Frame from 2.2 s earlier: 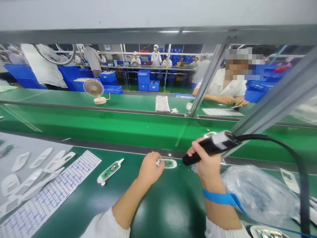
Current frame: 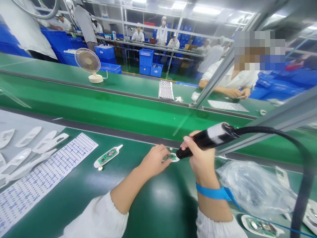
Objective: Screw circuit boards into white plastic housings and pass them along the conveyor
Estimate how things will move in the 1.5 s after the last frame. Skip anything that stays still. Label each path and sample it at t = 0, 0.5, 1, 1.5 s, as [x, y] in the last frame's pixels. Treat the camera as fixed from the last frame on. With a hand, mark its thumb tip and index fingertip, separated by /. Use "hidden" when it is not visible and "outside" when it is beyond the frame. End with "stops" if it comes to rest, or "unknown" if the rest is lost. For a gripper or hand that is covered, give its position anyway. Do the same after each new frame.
black electric screwdriver: [207, 139] [231, 142] [234, 143] [230, 143]
white plastic housing with circuit board: [169, 157] [158, 116] [161, 111] [161, 111]
left hand: [170, 159]/[170, 157] [158, 118]/[156, 117] [167, 133]/[166, 131] [177, 158]/[179, 158]
right hand: [186, 136]/[192, 136] [211, 133]/[216, 135] [215, 134]/[219, 136] [215, 136]/[215, 138]

